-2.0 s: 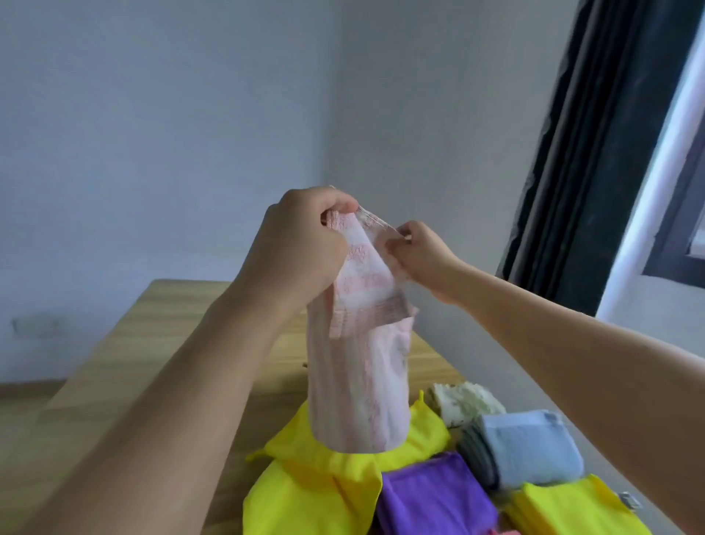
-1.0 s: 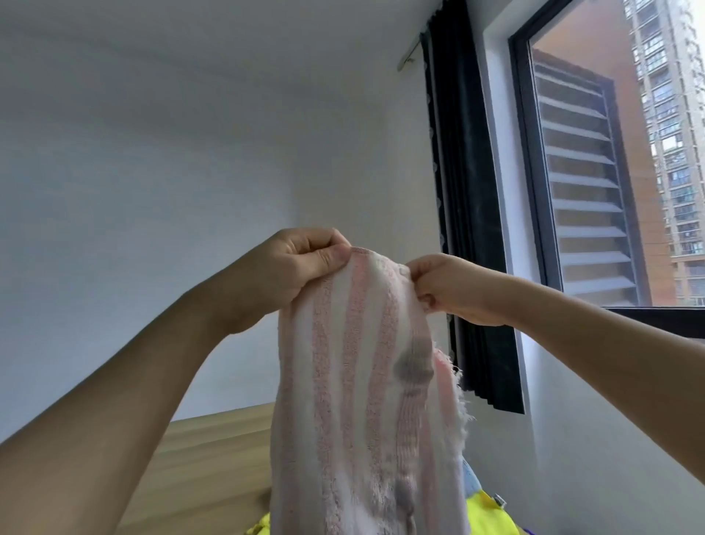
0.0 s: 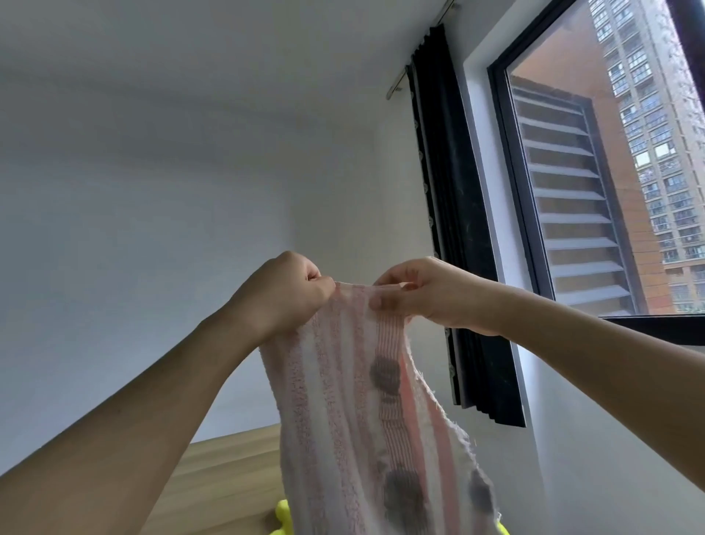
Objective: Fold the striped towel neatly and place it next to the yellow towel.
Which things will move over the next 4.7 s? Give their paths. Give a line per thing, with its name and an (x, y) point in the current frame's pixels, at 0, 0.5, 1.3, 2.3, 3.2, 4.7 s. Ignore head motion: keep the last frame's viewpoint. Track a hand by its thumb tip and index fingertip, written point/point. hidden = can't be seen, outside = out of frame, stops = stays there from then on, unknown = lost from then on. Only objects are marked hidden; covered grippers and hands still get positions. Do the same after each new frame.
pink and white striped towel: (369, 414) (384, 437) (318, 501) outside outside outside
left hand: (325, 280)/(305, 290) (316, 310)/(311, 316) (283, 401)/(291, 403) outside outside outside
right hand: (365, 301)/(368, 305) (400, 292)/(397, 301) (374, 380)/(373, 389) outside outside outside

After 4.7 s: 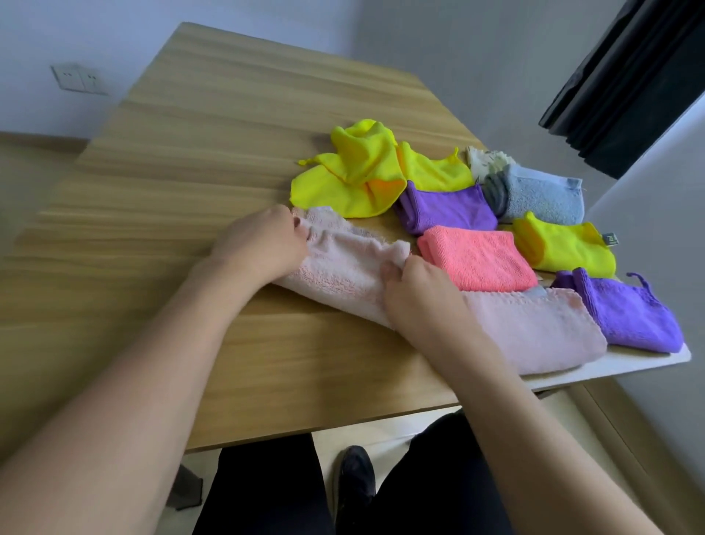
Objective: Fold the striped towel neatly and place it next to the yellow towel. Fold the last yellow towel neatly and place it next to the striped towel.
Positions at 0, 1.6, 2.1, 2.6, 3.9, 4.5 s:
pink and white striped towel: (344, 268) (485, 110) (491, 129) stops
yellow towel: (350, 171) (350, 171) (350, 171) (341, 203) (480, 22) outside
left hand: (301, 215)/(284, 234) (448, 101)/(429, 91) (427, 121)/(424, 114) (346, 144)/(334, 142) outside unknown
right hand: (392, 258)/(400, 269) (501, 97)/(491, 102) (481, 121)/(474, 117) (392, 133)/(397, 140) outside outside

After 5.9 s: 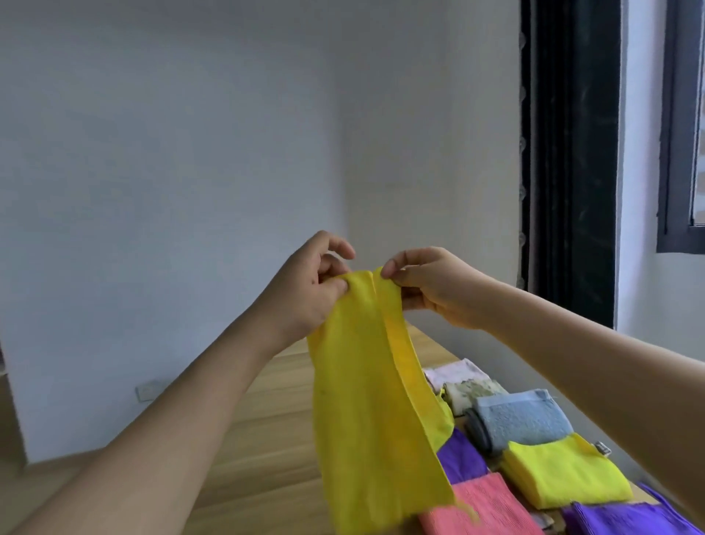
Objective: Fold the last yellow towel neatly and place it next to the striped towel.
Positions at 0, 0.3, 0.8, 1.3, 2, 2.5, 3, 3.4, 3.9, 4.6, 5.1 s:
yellow towel: (372, 403) (371, 401) (497, 446) (399, 390) (317, 394) (328, 503) (321, 490) (326, 492) (316, 491) (313, 491) (328, 486)
left hand: (343, 278)/(359, 261) (364, 281)/(356, 259) (442, 294)/(431, 289) (334, 308)/(346, 311) (277, 334)/(286, 335) outside/(301, 526) (273, 463)/(268, 457) (276, 461)/(273, 454) (283, 470)/(296, 463) (286, 485)/(286, 491) (297, 457)/(291, 458)
right hand: (394, 279)/(384, 277) (403, 288)/(382, 290) (462, 275)/(462, 279) (455, 293)/(434, 284) (358, 316)/(363, 323) (384, 480)/(394, 472) (333, 439)/(333, 432) (334, 444)/(331, 442) (299, 510)/(318, 499) (323, 500)/(332, 500) (336, 465)/(351, 459)

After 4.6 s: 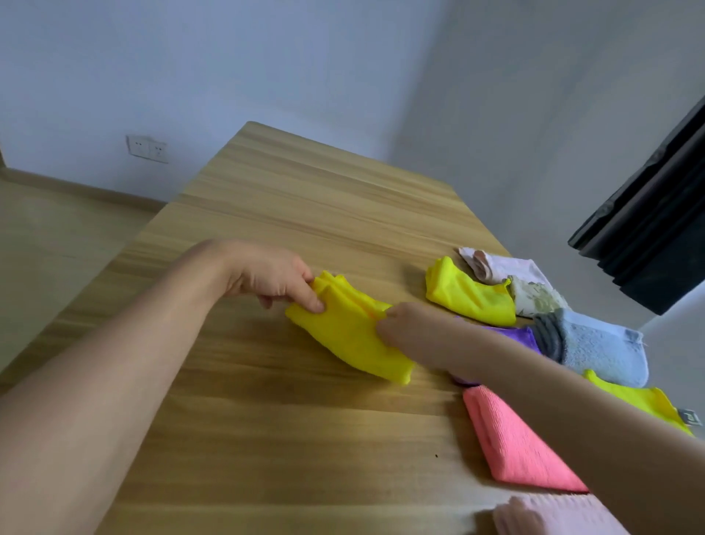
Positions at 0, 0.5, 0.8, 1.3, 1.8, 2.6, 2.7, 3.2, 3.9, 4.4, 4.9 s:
pink and white striped towel: (504, 269) (504, 269) (504, 269) (504, 269) (504, 269) (504, 269) (504, 269) (499, 269) (501, 270) (498, 270) (588, 212)
yellow towel: (352, 329) (360, 326) (362, 332) (434, 230) (442, 249) (428, 257) (426, 257) (428, 257) (428, 257) (427, 257) (473, 214)
left hand: (327, 311)/(319, 315) (332, 281)/(320, 279) (337, 294)/(319, 275) (413, 198)/(419, 189) (420, 224)/(415, 225) (459, 252)/(442, 240) (456, 253)/(440, 243) (453, 250)/(442, 244) (451, 250)/(438, 242) (449, 254)/(434, 246) (477, 203)/(487, 182)
right hand: (367, 346)/(377, 349) (380, 310)/(393, 310) (376, 316)/(387, 311) (450, 216)/(452, 210) (470, 238)/(455, 233) (485, 266)/(486, 255) (485, 263)/(487, 255) (484, 261)/(485, 256) (484, 260)/(490, 257) (481, 265)/(489, 262) (561, 196)/(565, 191)

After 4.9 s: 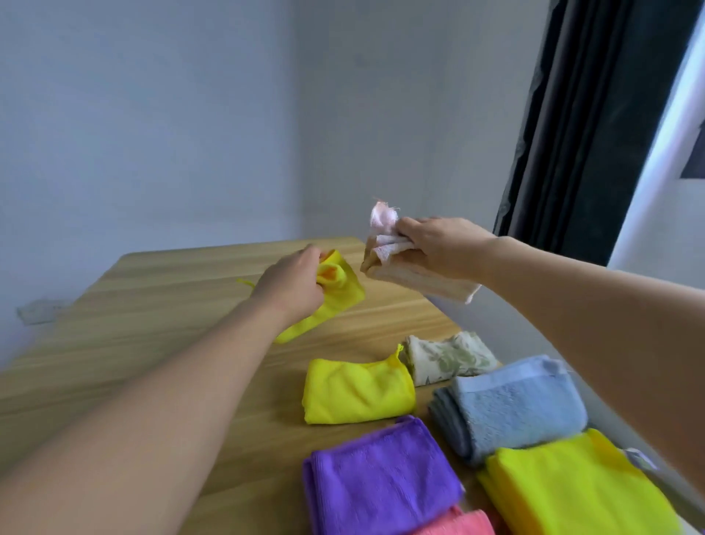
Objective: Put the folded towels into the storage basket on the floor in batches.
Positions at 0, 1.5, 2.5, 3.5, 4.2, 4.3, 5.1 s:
pink and white striped towel: (413, 265) outside outside (526, 215) (461, 205) (458, 205) (423, 293)
yellow towel: (322, 296) outside outside (466, 226) (413, 200) (408, 200) (413, 286)
left hand: (318, 283)/(324, 255) (674, 302)/(633, 292) outside (458, 219)/(453, 222) (407, 193)/(404, 197) (406, 193)/(401, 198) (415, 280)/(413, 283)
right hand: (396, 247)/(404, 237) outside outside (511, 209)/(507, 218) (455, 200)/(449, 206) (451, 202)/(448, 209) (411, 287)/(414, 296)

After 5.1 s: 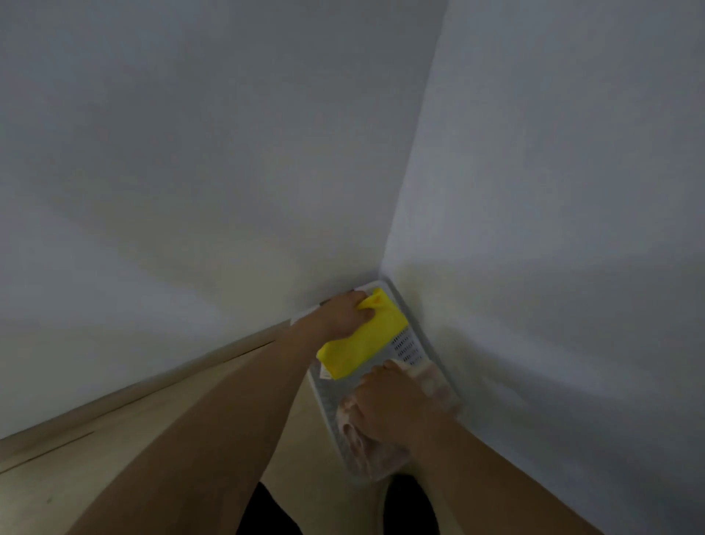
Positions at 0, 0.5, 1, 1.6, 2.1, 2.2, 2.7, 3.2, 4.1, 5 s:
pink and white striped towel: (397, 421) (387, 405) (367, 388) stops
left hand: (372, 310)/(366, 305) (373, 325)/(374, 312) (328, 332)/(335, 327) (320, 361)/(321, 357) unknown
right hand: (347, 398)/(362, 397) (351, 386)/(360, 394) (342, 384)/(348, 379) (359, 385)/(373, 363) unknown

